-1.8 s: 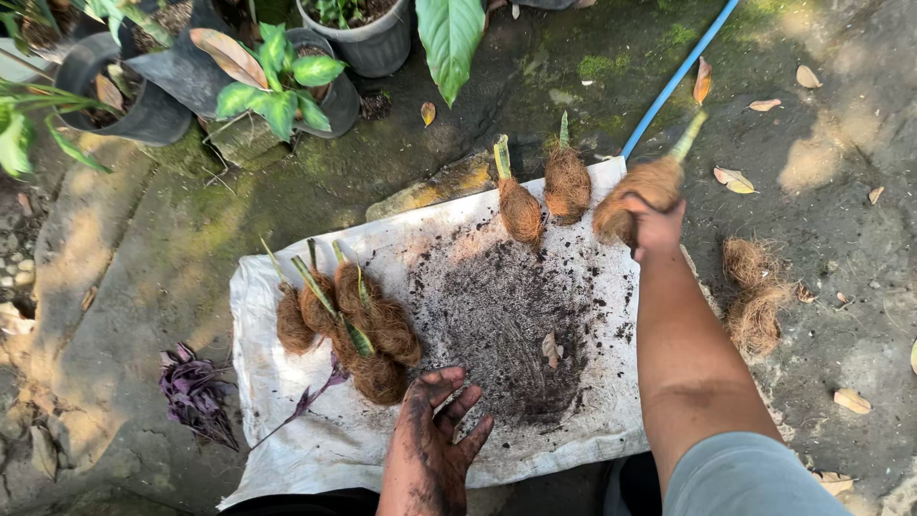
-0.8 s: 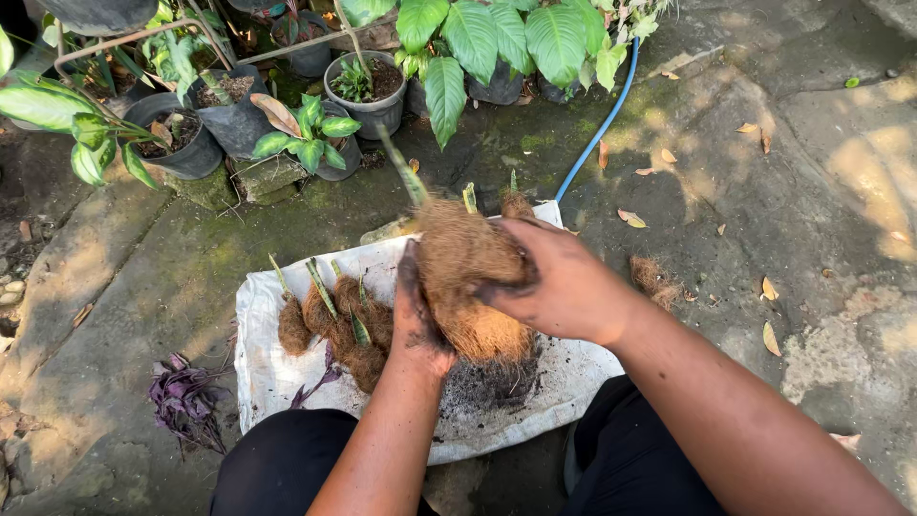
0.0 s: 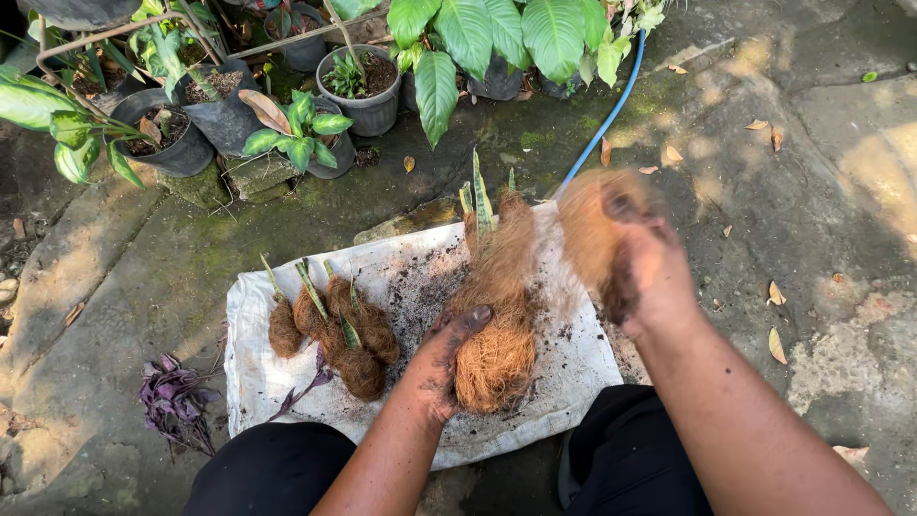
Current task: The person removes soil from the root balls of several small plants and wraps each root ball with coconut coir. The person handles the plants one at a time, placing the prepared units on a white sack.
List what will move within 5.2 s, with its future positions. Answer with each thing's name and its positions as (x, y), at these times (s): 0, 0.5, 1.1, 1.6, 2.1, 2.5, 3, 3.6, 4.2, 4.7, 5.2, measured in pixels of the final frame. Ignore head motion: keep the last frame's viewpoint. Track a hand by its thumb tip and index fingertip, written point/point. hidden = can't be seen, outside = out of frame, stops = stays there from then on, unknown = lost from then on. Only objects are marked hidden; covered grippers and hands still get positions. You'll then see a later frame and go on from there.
snake plant cutting with root ball: (494, 344) (465, 325) (473, 283) (466, 299) (451, 299) (465, 303) (455, 295) (455, 300) (440, 299) (454, 303) (459, 307)
bunch of brown coconut coir: (533, 294) (475, 321) (475, 269) (471, 281) (478, 275) (489, 285) (482, 275) (483, 272) (477, 273) (477, 278) (488, 271)
left hand: (486, 308)/(502, 297) (424, 299)/(472, 279) (435, 288)/(438, 264) (418, 280)/(442, 266) (475, 297)/(439, 263) (444, 290)/(454, 276) (452, 299)/(416, 266) (449, 298)/(418, 289) (413, 284)/(426, 274) (447, 296)/(429, 290) (451, 294)/(433, 278)
right hand: (617, 212)/(630, 196) (748, 167)/(801, 160) (460, 347)/(511, 232) (501, 291)/(500, 252) (488, 287)/(517, 256) (531, 257)/(533, 252) (493, 273)/(506, 244) (504, 281)/(516, 227) (516, 269)/(550, 226) (495, 274)/(490, 249) (533, 260)/(523, 237)

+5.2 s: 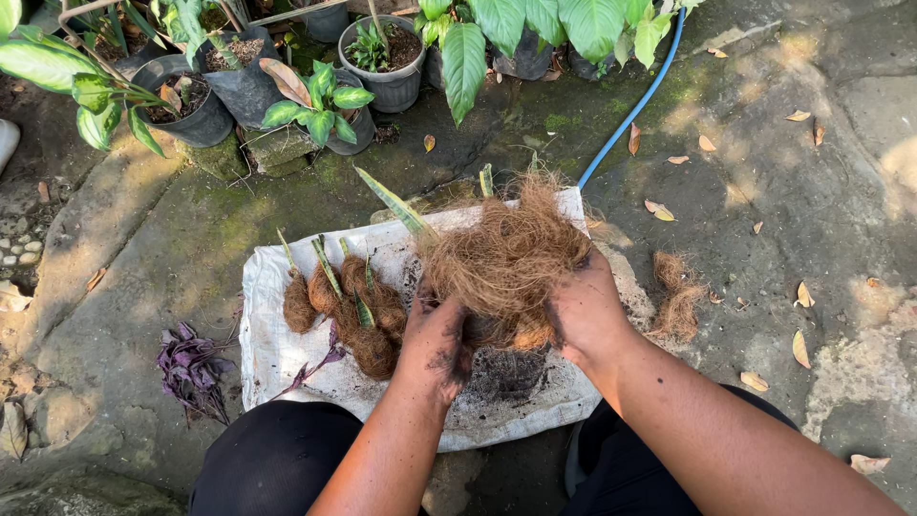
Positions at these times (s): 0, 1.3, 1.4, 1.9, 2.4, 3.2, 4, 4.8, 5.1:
snake plant cutting with root ball: (473, 298) (513, 333) (501, 333) (449, 300) (446, 295) (512, 360) (489, 360) (466, 368) (477, 374)
bunch of brown coconut coir: (504, 262) (707, 166) (752, 163) (507, 285) (510, 275) (504, 262) (710, 144) (551, 181) (500, 242)
left hand: (466, 285)/(447, 267) (534, 341)/(499, 295) (514, 332)/(484, 298) (443, 273)/(444, 259) (435, 278)/(411, 284) (525, 337)/(511, 313) (497, 351)/(475, 342) (453, 342)/(430, 347) (406, 218)/(449, 229)
right hand: (553, 252)/(542, 228) (779, 159)/(739, 127) (820, 167)/(783, 126) (513, 288)/(497, 267) (500, 288)/(505, 234) (519, 257)/(519, 213) (750, 156)/(706, 127) (596, 204)/(656, 184) (551, 241)/(552, 206)

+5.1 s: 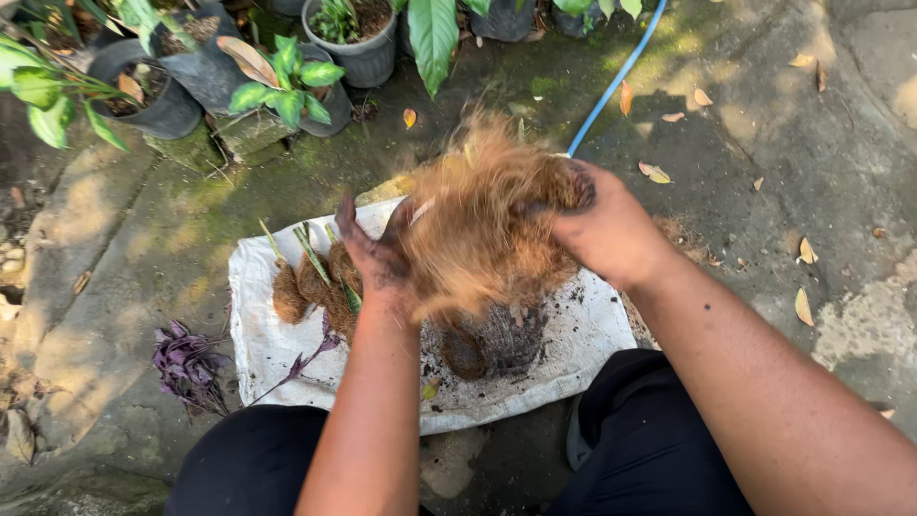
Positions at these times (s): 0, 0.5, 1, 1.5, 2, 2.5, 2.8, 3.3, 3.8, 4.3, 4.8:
bunch of brown coconut coir: (480, 215) (479, 257) (470, 212) (494, 220) (486, 239) (492, 257) (526, 215) (508, 241) (509, 201) (470, 224) (480, 216)
left hand: (377, 194)/(428, 202) (442, 238)/(443, 217) (403, 232)/(370, 198) (442, 238)/(433, 232) (445, 244)/(432, 225) (453, 234)/(439, 204) (468, 232)/(465, 214) (474, 260)/(458, 230) (433, 227)/(400, 208) (467, 245)/(444, 212) (455, 240)/(437, 212)
right hand: (531, 214)/(534, 174) (521, 219)/(515, 188) (582, 189)/(578, 150) (540, 198)/(541, 167) (499, 231)/(525, 190) (526, 225)/(541, 187) (598, 152)/(565, 132) (508, 227)/(514, 194) (596, 158)/(549, 163) (513, 240)/(518, 195) (588, 184)/(581, 148)

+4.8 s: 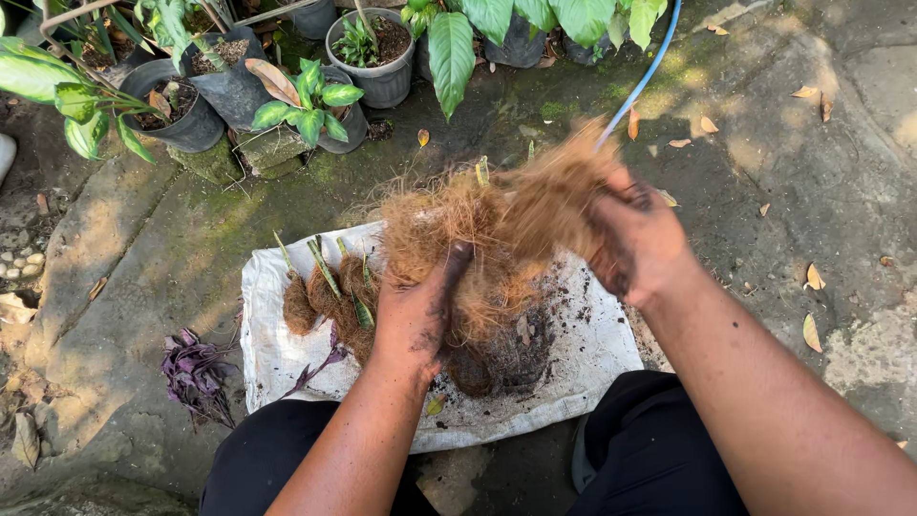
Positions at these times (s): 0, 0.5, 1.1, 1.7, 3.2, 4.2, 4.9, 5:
bunch of brown coconut coir: (490, 232) (490, 244) (475, 240) (483, 243) (483, 244) (481, 252) (486, 249) (497, 243)
left hand: (467, 253)/(450, 228) (470, 261)/(453, 227) (455, 255)/(438, 227) (466, 258)/(452, 230) (465, 262)/(437, 255) (470, 266)/(464, 250) (437, 249)/(459, 233) (434, 252)/(460, 238)
right hand: (591, 203)/(584, 171) (581, 202)/(580, 169) (574, 209)/(565, 182) (582, 197)/(583, 176) (583, 195)/(614, 176) (516, 261)/(519, 222) (486, 299)/(483, 227) (487, 292)/(484, 222)

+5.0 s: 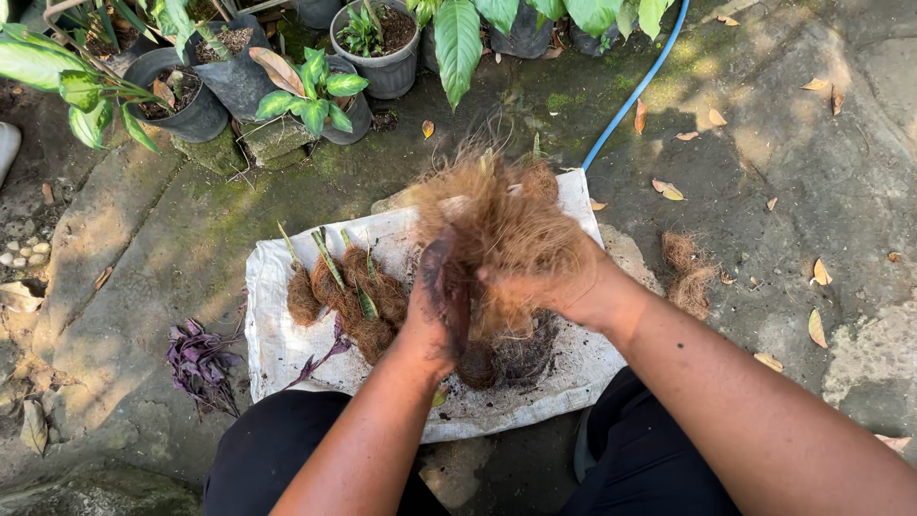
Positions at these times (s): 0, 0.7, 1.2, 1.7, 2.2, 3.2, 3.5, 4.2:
bunch of brown coconut coir: (499, 234) (593, 184) (508, 241) (543, 187) (488, 247) (485, 253) (507, 230) (510, 235)
left hand: (435, 243)/(461, 229) (464, 247)/(478, 240) (483, 238)/(471, 216) (408, 213)/(398, 194) (473, 235)/(460, 215) (467, 242)/(453, 221) (455, 230)/(425, 214) (448, 241)/(410, 238)
right hand: (488, 284)/(485, 213) (620, 233)/(578, 192) (539, 255)/(540, 205) (602, 181)/(592, 184) (538, 235)/(552, 198) (499, 264)/(502, 222) (559, 215)/(553, 205) (535, 222)/(555, 204)

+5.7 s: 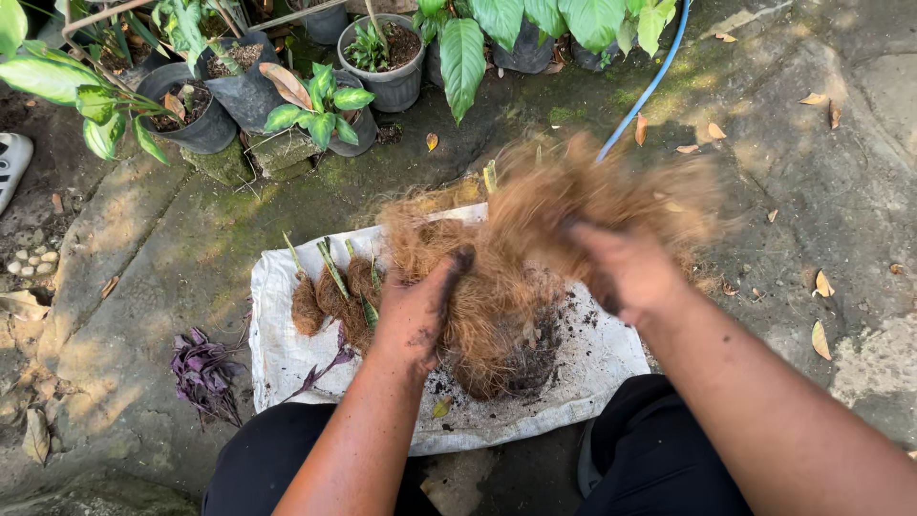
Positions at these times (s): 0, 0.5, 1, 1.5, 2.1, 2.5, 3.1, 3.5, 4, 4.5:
bunch of brown coconut coir: (530, 247) (528, 260) (485, 275) (492, 295) (422, 251) (444, 264) (430, 265) (471, 291) (455, 313) (451, 312)
left hand: (462, 256)/(431, 243) (477, 256)/(470, 230) (450, 256)/(439, 239) (499, 275)/(468, 198) (358, 235)/(376, 224) (376, 238)/(398, 225) (372, 250)/(399, 229) (432, 251)/(474, 224) (429, 255)/(462, 229) (409, 251)/(446, 246)
right hand: (585, 207)/(575, 212) (561, 220)/(537, 215) (501, 286)/(488, 264) (507, 292)/(503, 295) (517, 280)/(501, 270) (509, 294)/(510, 268) (520, 310)/(532, 282) (498, 322)/(499, 265) (478, 336)/(481, 247) (465, 325)/(477, 258)

